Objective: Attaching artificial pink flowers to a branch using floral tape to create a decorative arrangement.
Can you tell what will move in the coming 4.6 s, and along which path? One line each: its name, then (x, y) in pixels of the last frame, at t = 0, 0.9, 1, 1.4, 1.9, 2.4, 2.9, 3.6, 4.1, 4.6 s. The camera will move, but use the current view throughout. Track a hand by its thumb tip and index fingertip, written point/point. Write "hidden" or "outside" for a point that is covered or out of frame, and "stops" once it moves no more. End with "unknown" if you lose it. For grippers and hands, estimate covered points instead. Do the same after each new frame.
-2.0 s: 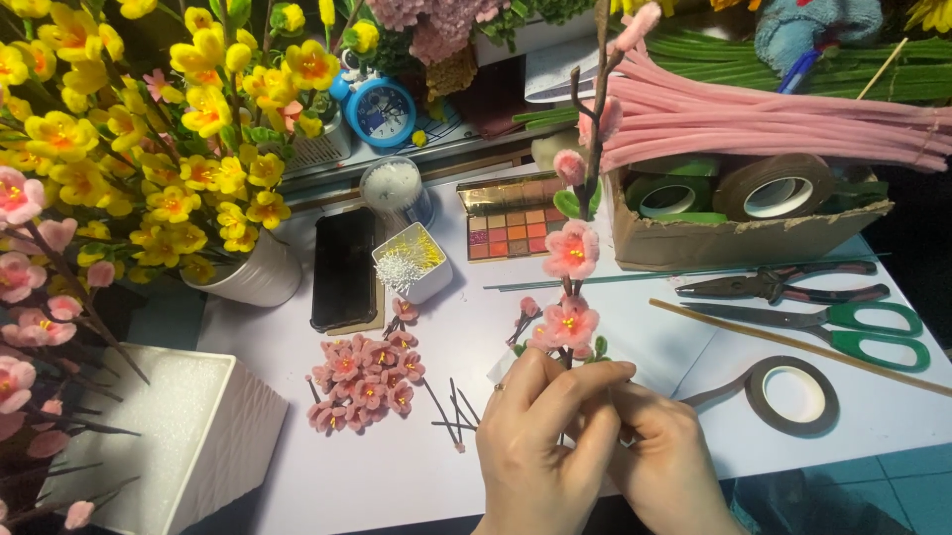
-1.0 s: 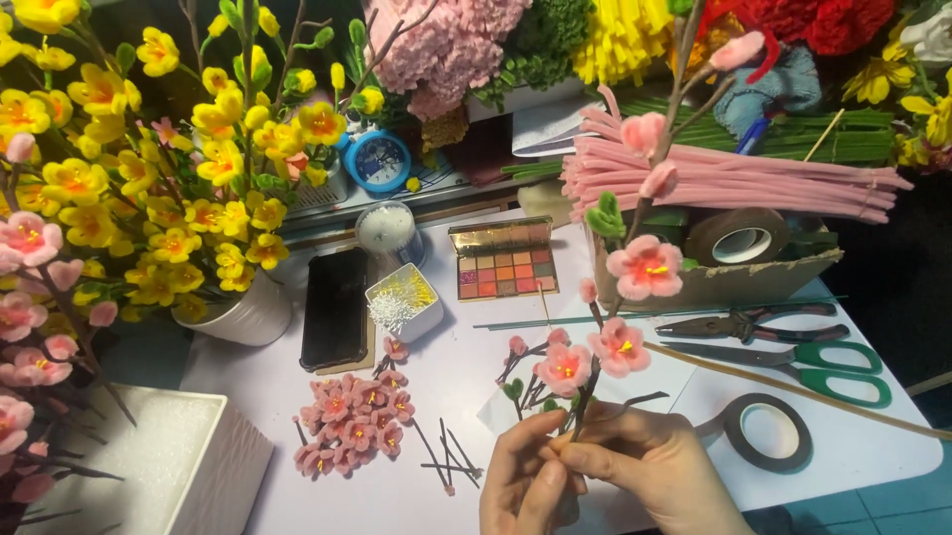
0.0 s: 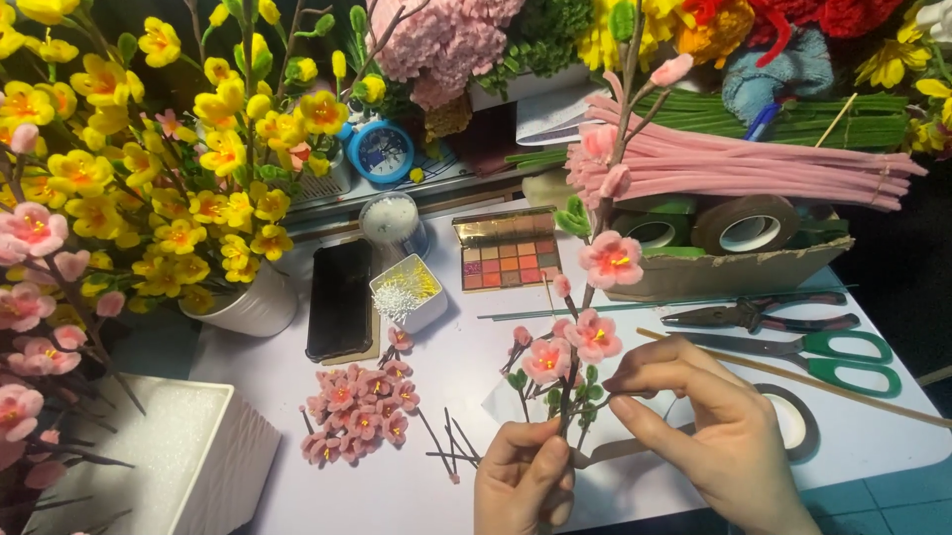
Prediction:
pink blossom branch: (598, 267) (598, 271) (598, 271) (575, 268) (571, 271) (581, 272) (583, 271) (568, 281) (581, 292) (574, 296)
left hand: (561, 442)/(560, 434) (563, 444)/(565, 438) (563, 445)/(562, 437) (552, 441)/(554, 433) (548, 439)/(550, 428) (555, 443)/(555, 434) (558, 440)/(559, 431) (547, 441)/(547, 430) (551, 463)/(544, 453) (545, 458)/(544, 447)
right hand: (617, 405)/(618, 398) (613, 403)/(624, 385) (607, 403)/(624, 391) (619, 392)/(617, 362) (613, 414)/(601, 378) (624, 408)/(616, 402) (656, 364)/(615, 335) (659, 345)/(607, 362) (617, 357)/(607, 329) (655, 342)/(610, 341)

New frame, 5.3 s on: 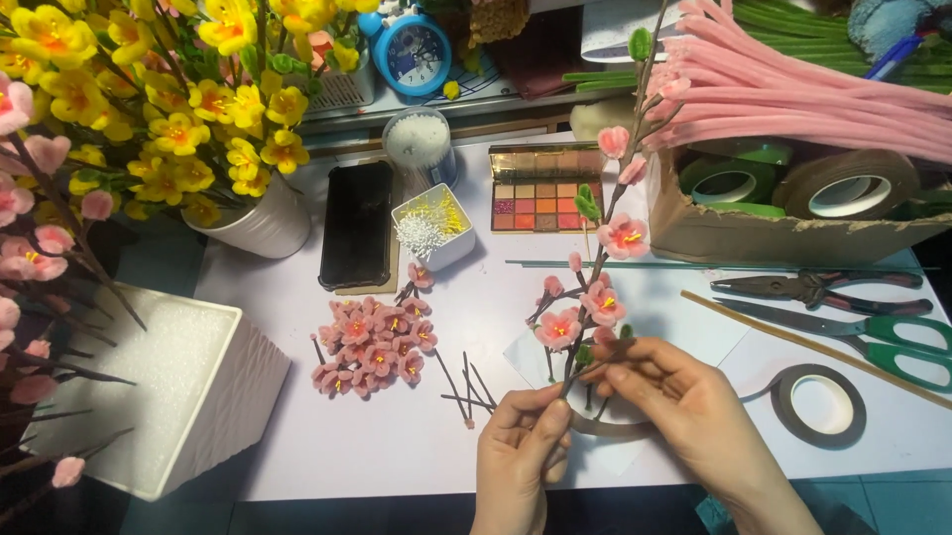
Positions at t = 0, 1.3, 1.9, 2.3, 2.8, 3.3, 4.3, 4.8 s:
pink blossom branch: (608, 245) (617, 252) (595, 253) (579, 241) (576, 246) (565, 249) (588, 244) (586, 228)
left hand: (562, 408)/(560, 395) (563, 416)/(565, 407) (556, 426)/(556, 414) (546, 416)/(545, 406) (544, 417)/(545, 405) (538, 417)/(538, 401) (551, 418)/(551, 407) (547, 407)/(551, 386)
right hand: (611, 374)/(596, 361) (590, 405)/(578, 391) (585, 340)/(598, 325) (594, 327)/(595, 312) (602, 324)/(602, 301) (612, 321)/(613, 312) (566, 286)/(573, 285) (601, 365)/(594, 353)

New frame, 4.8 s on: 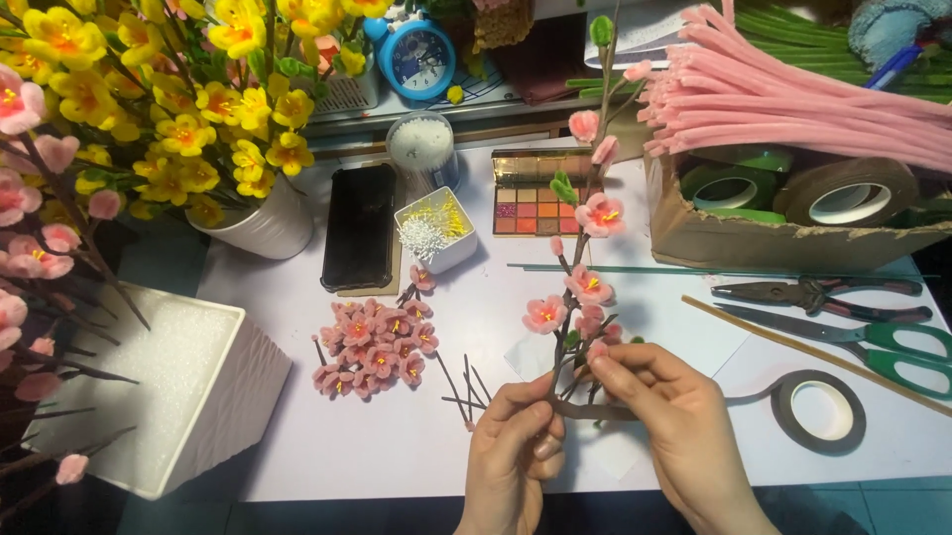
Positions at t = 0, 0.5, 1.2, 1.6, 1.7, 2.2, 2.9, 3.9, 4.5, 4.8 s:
pink blossom branch: (588, 230) (604, 230) (599, 223) (606, 217) (611, 219) (622, 214) (622, 211) (624, 215) (624, 226) (628, 228)
pink bud on a short stem: (598, 354) (603, 346) (603, 352) (595, 360) (595, 364) (602, 368) (616, 362) (601, 364) (606, 363) (608, 368)
left hand: (547, 407)/(551, 386) (559, 416)/(564, 384) (560, 408)/(562, 381) (560, 407)/(567, 380) (566, 411)/(572, 383) (569, 409)/(570, 393) (565, 409)/(569, 414) (569, 402)/(567, 401) stops
right hand: (601, 365)/(594, 354) (600, 363)/(603, 363) (601, 373)/(609, 363) (592, 379)/(599, 374) (592, 381)/(598, 377) (582, 379)/(608, 384) (594, 370)/(614, 391) (588, 401)/(594, 387) (595, 400)/(601, 395) (594, 404)/(607, 404)

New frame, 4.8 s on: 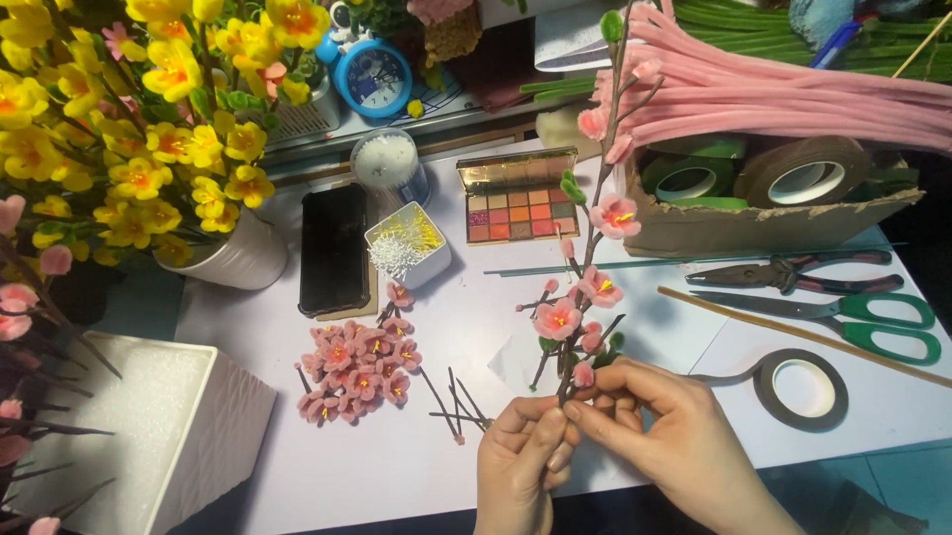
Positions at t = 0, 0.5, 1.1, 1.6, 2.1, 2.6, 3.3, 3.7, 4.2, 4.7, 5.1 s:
pink blossom branch: (595, 230) (590, 235) (586, 235) (536, 233) (575, 248) (571, 246) (573, 242) (544, 236) (584, 237) (576, 230) (586, 225)
pink bud on a short stem: (582, 377) (565, 371) (580, 377) (619, 316) (487, 310) (476, 314) (460, 320) stops
pink flower on a short stem: hidden hidden hidden hidden hidden (382, 344) (374, 331) (580, 373) (573, 374) (562, 382) (561, 387)
left hand: (559, 414)/(558, 412) (560, 414)/(562, 413) (555, 413)/(561, 411) (534, 414)/(534, 409) (546, 440)/(546, 434) (538, 449)/(539, 444) (537, 452)/(537, 445) (525, 421)/(522, 418) (539, 424)/(549, 415) (541, 422)/(545, 411) (545, 426)/(553, 421)
right hand: (574, 412)/(588, 411) (577, 416)/(573, 405) (568, 398)/(575, 389) (598, 336)/(602, 327) (463, 327)/(482, 303) (379, 340)/(383, 336) (371, 325)/(374, 319) (583, 362)/(570, 364) (583, 367)/(581, 372) (579, 411)/(568, 378) (560, 425)/(571, 402)

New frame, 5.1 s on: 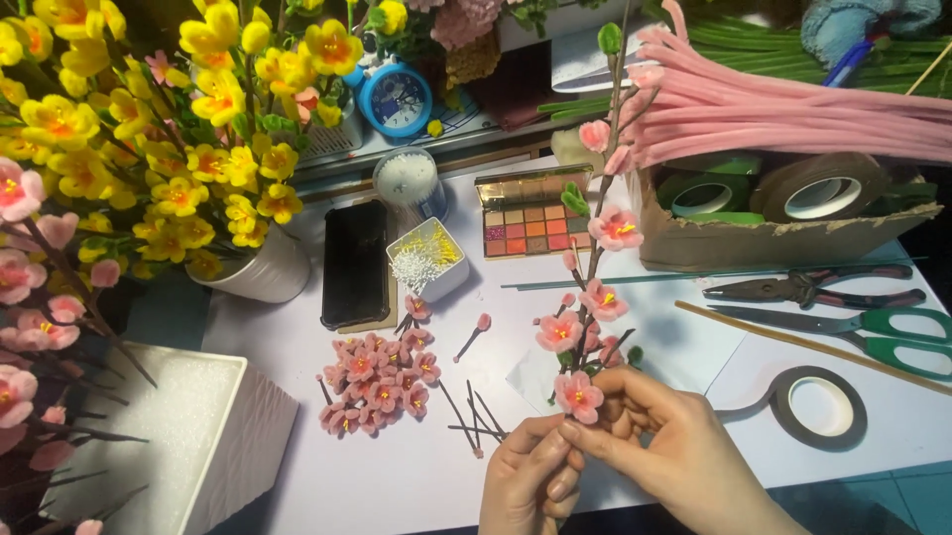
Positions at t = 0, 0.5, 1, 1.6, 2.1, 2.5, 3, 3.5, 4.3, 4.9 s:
pink blossom branch: (599, 238) (619, 235) (618, 254) (631, 252) (641, 258) (690, 262) (700, 264) (644, 259) (673, 247) (692, 251)
pink flower on a short stem: (577, 395) (593, 383) (585, 386) (594, 392) (605, 389) (606, 379) (609, 355) (647, 370) (621, 366) (654, 365)
left hand: (561, 435)/(569, 429) (576, 426)/(585, 417) (570, 431)/(581, 442) (573, 434)/(582, 451) (590, 434)/(596, 457) (584, 436)/(594, 435) (604, 433)/(601, 424) (605, 429)/(608, 448) (609, 437)/(604, 449) (605, 442)/(589, 455)
right hand: (577, 432)/(587, 410) (580, 411)/(580, 410) (591, 434)/(601, 442) (598, 437)/(598, 446) (607, 433)/(604, 437) (607, 425)/(601, 425) (615, 419)/(611, 420) (623, 423)/(618, 419) (617, 418)/(614, 415) (616, 426)/(614, 419)

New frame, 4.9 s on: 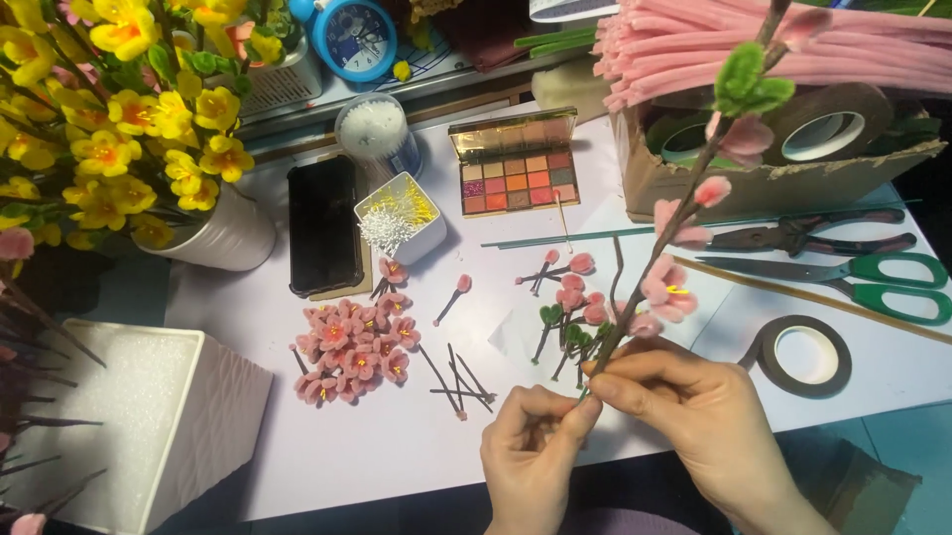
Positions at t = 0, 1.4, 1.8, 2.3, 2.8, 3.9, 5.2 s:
pink blossom branch: (686, 201) (629, 194) (669, 171) (690, 182) (648, 178) (626, 167) (631, 179)
pink flower on a short stem: (643, 325) (630, 379) (644, 334) (600, 311) (593, 328) (579, 330) (607, 326)
left hand: (591, 406)/(574, 420) (602, 386)/(612, 365) (596, 409)/(586, 402) (601, 411)/(594, 406) (595, 408)/(607, 426) (573, 400)/(573, 355) (566, 392)/(570, 355)
right hand: (602, 390)/(600, 382) (596, 408)/(600, 410) (608, 385)/(603, 372) (606, 388)/(605, 391) (602, 393)/(587, 381) (586, 390)/(578, 380) (596, 371)/(579, 347)

